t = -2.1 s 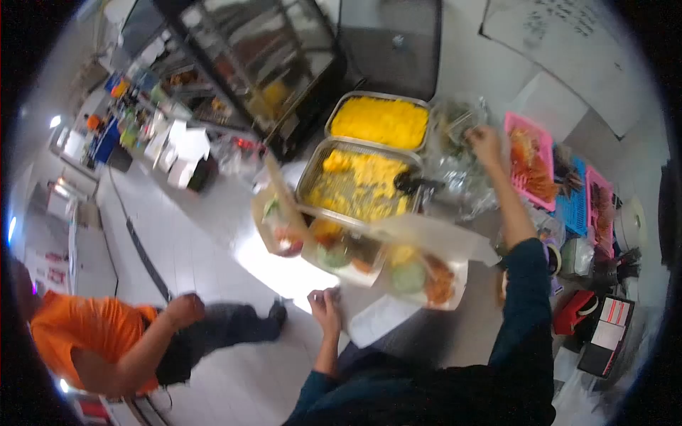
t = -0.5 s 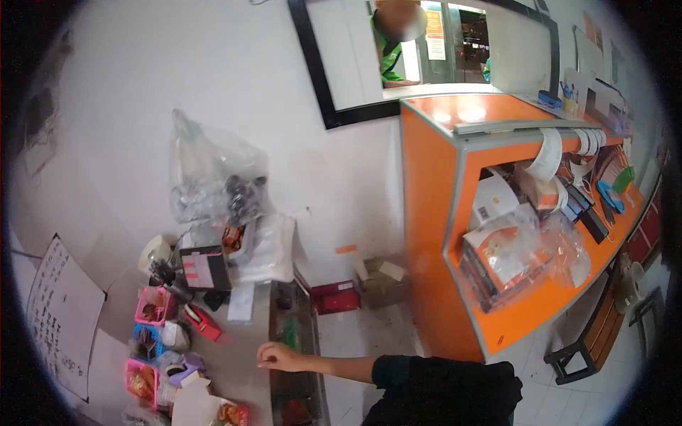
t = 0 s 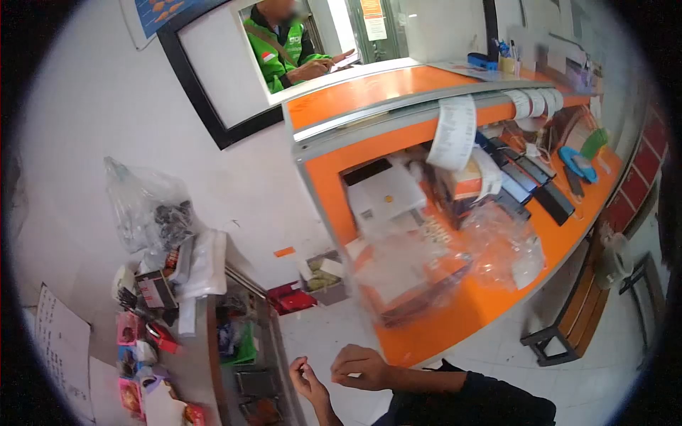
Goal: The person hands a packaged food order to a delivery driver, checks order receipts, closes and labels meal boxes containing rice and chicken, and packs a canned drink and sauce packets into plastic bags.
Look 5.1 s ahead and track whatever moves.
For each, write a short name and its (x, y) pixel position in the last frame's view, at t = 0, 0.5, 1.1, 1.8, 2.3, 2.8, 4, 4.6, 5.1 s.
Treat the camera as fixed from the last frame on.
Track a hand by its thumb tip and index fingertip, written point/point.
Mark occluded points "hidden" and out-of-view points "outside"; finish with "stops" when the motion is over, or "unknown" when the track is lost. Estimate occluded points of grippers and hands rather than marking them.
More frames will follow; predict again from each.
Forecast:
left hand: (305, 365)/(303, 360) (379, 335)/(361, 337) (373, 343)/(365, 350) (362, 351)/(357, 356) (356, 356)/(351, 358) (359, 352)/(348, 360) (437, 244)/(411, 234) (429, 243)/(410, 246) (418, 238)/(401, 245)
right hand: (336, 378)/(337, 374) (522, 124)/(525, 116) (483, 105)/(481, 97) (487, 103)/(481, 96) (488, 107)/(482, 98) (488, 109)/(481, 98) (488, 107)/(484, 96) (547, 115)/(547, 112) (554, 113)/(554, 110)

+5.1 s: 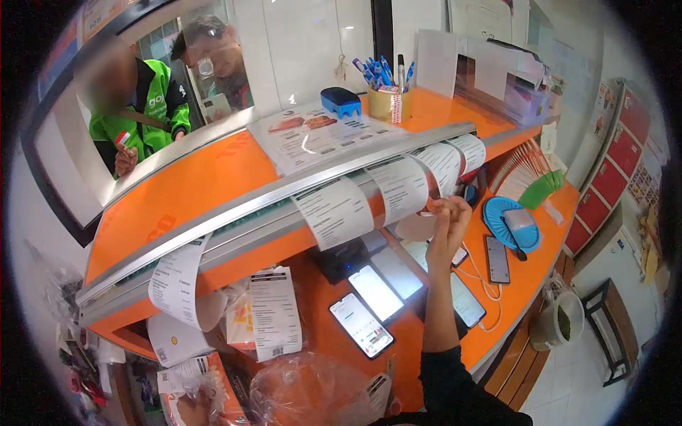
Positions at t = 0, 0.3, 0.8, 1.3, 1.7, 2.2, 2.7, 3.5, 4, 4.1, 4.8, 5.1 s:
long printed receipt: (178, 282) (178, 282) (178, 282) (178, 282) (233, 299) (235, 300) (203, 288) (146, 202) (143, 192) (141, 188) (88, 175) (88, 175)
left hand: (198, 388)/(190, 387) (194, 388)/(189, 386) (163, 359)/(148, 339) (164, 303)/(134, 300) (230, 318)/(197, 309) (241, 334)/(201, 318) (160, 261)/(125, 217) (146, 199)/(140, 186) (147, 180)/(138, 182) (142, 167)/(134, 170) (124, 393)/(115, 377) (155, 395)/(157, 386)
right hand: (445, 208)/(450, 198) (470, 210)/(469, 204) (410, 248)/(402, 250) (401, 267)/(392, 278) (331, 298)/(324, 291) (251, 307)/(237, 269) (254, 351)/(243, 273) (287, 341)/(275, 321) (301, 346)/(297, 334) (301, 347)/(297, 336) (265, 240)/(265, 216) (251, 235)/(267, 217)

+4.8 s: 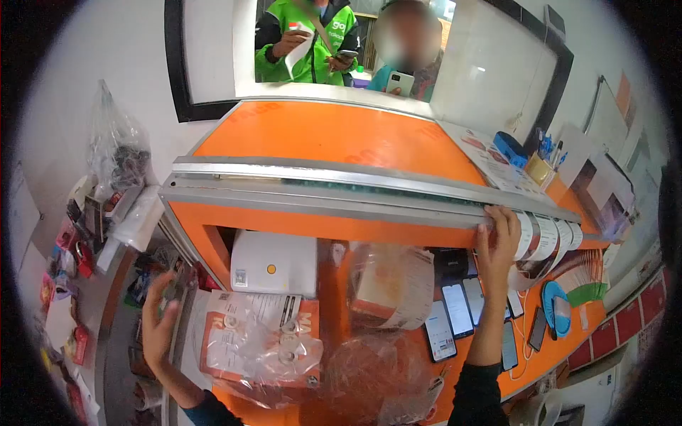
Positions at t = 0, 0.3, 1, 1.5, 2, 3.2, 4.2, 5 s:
orange food box in a clear bag with receipts: (261, 341) (261, 341) (261, 341) (261, 341) (261, 341) (261, 341) (245, 376) (219, 393)
left hand: (176, 304)/(170, 278) (175, 306)/(181, 298) (231, 312)/(233, 308) (231, 315)/(232, 311) (210, 326)/(212, 320) (302, 369)/(293, 335) (196, 408)/(199, 380) outside
right hand: (488, 228)/(497, 212) (484, 219)/(488, 212) (485, 221)/(488, 213) (488, 224)/(493, 215) (489, 219)/(492, 206) (481, 223)/(494, 207) (214, 396)/(217, 387) unknown

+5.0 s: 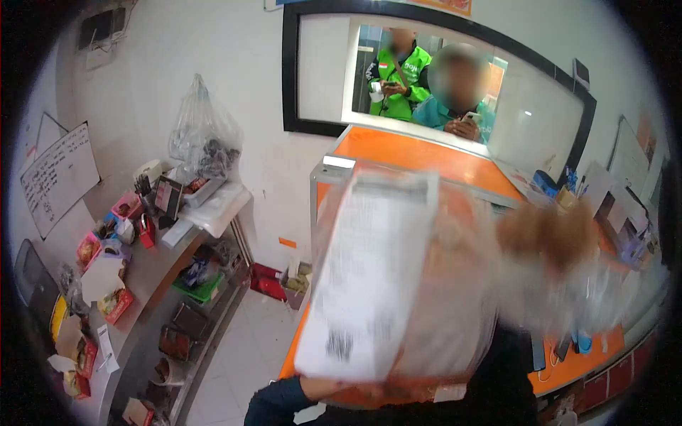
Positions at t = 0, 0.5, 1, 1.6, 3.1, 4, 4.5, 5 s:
orange food box in a clear bag with receipts: (400, 282) (429, 134) (443, 132) (437, 153) hidden hidden hidden hidden
crumpled clear plastic bag: (451, 367) (451, 367) (451, 367) (401, 355) hidden hidden hidden hidden
short printed order receipt: (107, 349) hidden hidden hidden (96, 338) (96, 320) (102, 324) (102, 324)
ballpoint pen: hidden hidden hidden hidden (97, 355) (89, 347) (102, 336) (103, 339)
left hand: (406, 352)/(393, 317) (459, 146)/(450, 109) (457, 140)/(457, 121) (388, 360)/(394, 339) (110, 363)/(105, 356) (90, 342)/(88, 343) (92, 331)/(90, 326) (87, 290)/(87, 289)
right hand: (527, 227)/(513, 213) (451, 61)/(455, 54) (492, 168)/(489, 149) (423, 379)/(433, 346) (133, 326)/(130, 318) (117, 336)/(110, 333) (107, 312)/(101, 307) (108, 268)/(110, 265)

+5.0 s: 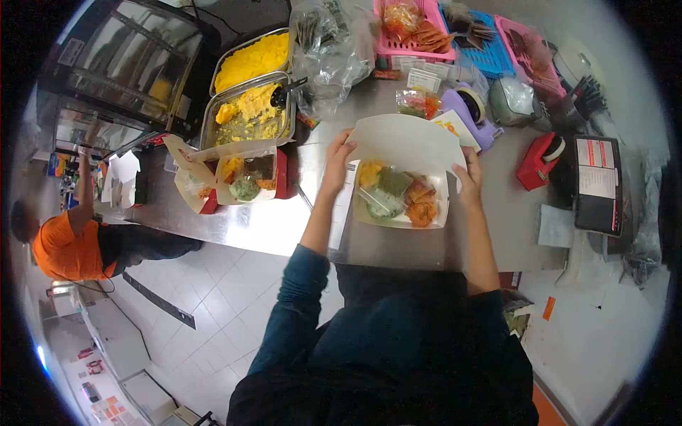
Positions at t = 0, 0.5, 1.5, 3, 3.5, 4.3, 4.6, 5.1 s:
red and white meal box with rice and chicken: (401, 194) (403, 191) (395, 193) (404, 189) (398, 194) (391, 195) (382, 195) (357, 202)
left hand: (356, 141)/(360, 132) (369, 126)/(361, 121) (371, 223)/(358, 196) (537, 185)/(535, 184) (524, 178)/(519, 177) (388, 211)/(396, 228) (374, 221)/(373, 231) (267, 207)/(257, 200)
right hand: (449, 161)/(455, 150) (426, 136)/(437, 119) (437, 214)/(441, 187) (409, 224)/(408, 207) (408, 224)/(406, 206) (409, 224)/(404, 206) (408, 223)/(405, 206) (285, 181)/(289, 168)

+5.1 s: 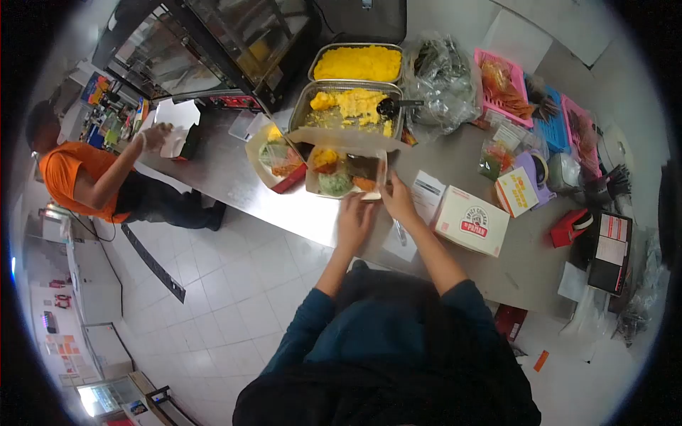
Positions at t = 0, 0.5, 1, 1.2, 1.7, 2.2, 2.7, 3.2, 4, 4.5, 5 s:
red and white meal box with rice and chicken: (346, 173) (398, 180) (482, 222) (485, 222) (492, 225) (482, 222) (476, 219) stops
red and white meal box with rice and chicken: (277, 160) (277, 160) (277, 160) (277, 160) (277, 160) (277, 160) (277, 160) (277, 155) (336, 178) stops
dark seaweed packet: (362, 166) (362, 166) (362, 166) (362, 166) (483, 197) (491, 198) stops
left hand: (364, 205)/(354, 194) (358, 198)/(365, 188) (449, 211)/(451, 190) (449, 214)/(451, 195) (477, 207)/(478, 197) (460, 163)/(462, 153) (457, 168)/(455, 153) (303, 179)/(298, 171) (390, 205)/(380, 180) (401, 217)/(401, 200) (387, 232)/(386, 221)
right hand: (386, 186)/(390, 176) (447, 194)/(447, 174) (511, 242)/(518, 227) (510, 238)/(518, 225) (503, 206)/(504, 201) (531, 208)/(540, 203) (505, 222)/(508, 212) (457, 86)/(449, 86) (448, 75)/(448, 72) (455, 89)/(452, 82) (464, 59)/(464, 57)

